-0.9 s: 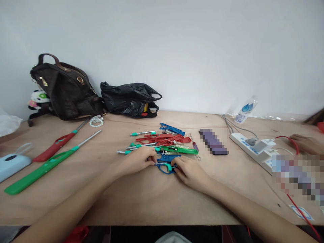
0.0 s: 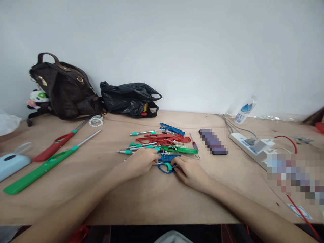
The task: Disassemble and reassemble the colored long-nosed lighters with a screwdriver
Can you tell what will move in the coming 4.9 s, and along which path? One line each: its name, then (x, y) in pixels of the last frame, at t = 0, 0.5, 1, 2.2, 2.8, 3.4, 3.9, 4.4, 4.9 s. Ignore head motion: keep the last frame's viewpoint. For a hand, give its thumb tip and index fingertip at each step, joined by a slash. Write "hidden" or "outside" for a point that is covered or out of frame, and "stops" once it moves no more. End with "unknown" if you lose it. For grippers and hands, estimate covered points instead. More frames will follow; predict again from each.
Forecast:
blue lighter casing half: (169, 157) (169, 157) (170, 159) (175, 147) (175, 164) (176, 166) (175, 167) (176, 167) (177, 163)
left hand: (155, 161)/(154, 167) (155, 161)/(154, 166) (156, 160)/(155, 167) (157, 149)/(159, 146) (155, 163)/(156, 163) (155, 164)/(156, 163) (155, 163)/(155, 164) (157, 158)/(156, 163) (157, 155)/(156, 157)
right hand: (177, 168)/(172, 168) (178, 163)/(174, 162) (184, 160)/(177, 159) (187, 149)/(186, 142) (188, 171)/(185, 164) (188, 174)/(187, 167) (187, 175)/(188, 168) unknown

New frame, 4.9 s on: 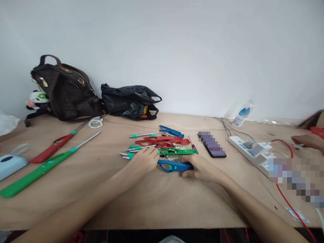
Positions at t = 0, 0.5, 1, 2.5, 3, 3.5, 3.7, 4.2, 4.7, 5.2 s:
blue long-nosed lighter: (164, 165) (167, 165) (168, 167) (168, 167) (161, 162) (167, 170) (163, 170) (161, 171) stops
blue lighter casing half: (176, 166) (174, 167) (172, 168) (171, 167) (168, 163) (177, 171) (175, 171) stops
left hand: (156, 157)/(156, 159) (162, 160)/(161, 161) (165, 164)/(163, 164) (167, 167)/(161, 168) (158, 165)/(156, 158) (172, 180)/(179, 178) (171, 177)/(173, 180) (172, 175)/(170, 178) stops
right hand: (183, 176)/(182, 170) (177, 173)/(177, 168) (174, 173)/(176, 170) (179, 170)/(178, 171) (175, 169)/(170, 163) (194, 145)/(190, 146) (198, 146)/(193, 148) (201, 157)/(198, 160) (198, 150)/(192, 147) (196, 150)/(192, 151)

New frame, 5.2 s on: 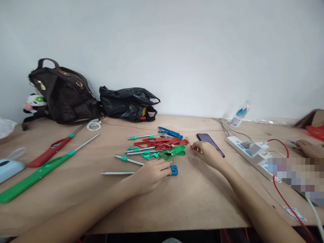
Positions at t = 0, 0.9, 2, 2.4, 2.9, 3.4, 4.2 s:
small purple-handled screwdriver: (191, 146) (193, 149) (194, 148) (194, 148) (194, 148) (194, 148) (203, 136)
right hand: (195, 151)/(191, 152) (198, 159)/(196, 159) (175, 165)/(176, 168) (175, 167)/(176, 168) (174, 166)/(175, 168) (174, 166)/(176, 167) (203, 135)/(205, 136)

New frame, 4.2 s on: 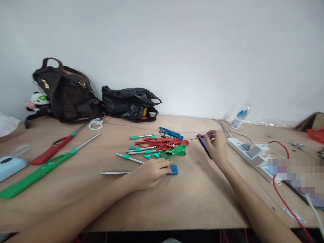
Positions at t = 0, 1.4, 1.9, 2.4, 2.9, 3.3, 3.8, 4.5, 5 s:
small purple-handled screwdriver: (204, 136) (187, 152) (183, 154) (178, 155) stops
right hand: (204, 136)/(205, 137) (191, 148)/(188, 148) (183, 156)/(181, 151) (175, 149)/(179, 154) (171, 150)/(178, 153) (172, 151)/(174, 153) (176, 151)/(168, 148) (176, 151)/(170, 146) (180, 150)/(170, 145)

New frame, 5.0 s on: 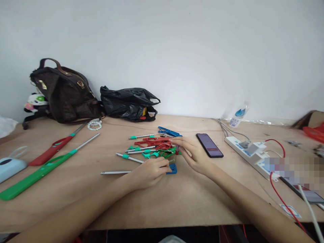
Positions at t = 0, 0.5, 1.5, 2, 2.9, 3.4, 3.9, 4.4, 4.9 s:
right hand: (179, 149)/(170, 144) (179, 149)/(169, 145) (180, 150)/(170, 147) (175, 152)/(174, 150) (176, 151)/(180, 152) stops

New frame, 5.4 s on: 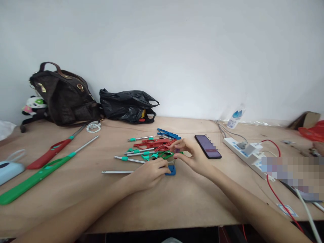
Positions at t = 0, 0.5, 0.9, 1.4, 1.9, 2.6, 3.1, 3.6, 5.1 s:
blue lighter casing half: (171, 171) (171, 170) (171, 171) (171, 170) (171, 171) (171, 170) (171, 170) (170, 171) (170, 178)
small purple-handled screwdriver: (176, 154) (175, 153) (178, 154) (176, 157) (185, 146) (190, 147) (190, 143) stops
left hand: (165, 173)/(170, 176) (167, 173)/(170, 177) (166, 172)/(169, 177) (167, 173)/(170, 176) (167, 173)/(169, 177) (166, 173)/(170, 176) (165, 173)/(170, 176) (165, 173)/(169, 176) (166, 181)/(168, 179)
right hand: (174, 155)/(177, 152) (172, 154)/(174, 152) (174, 153)/(182, 155) (178, 153)/(172, 151) (184, 144)/(183, 143) (190, 152)/(185, 146) (186, 151)/(181, 147) (181, 151)/(178, 151) (177, 158)/(179, 165)

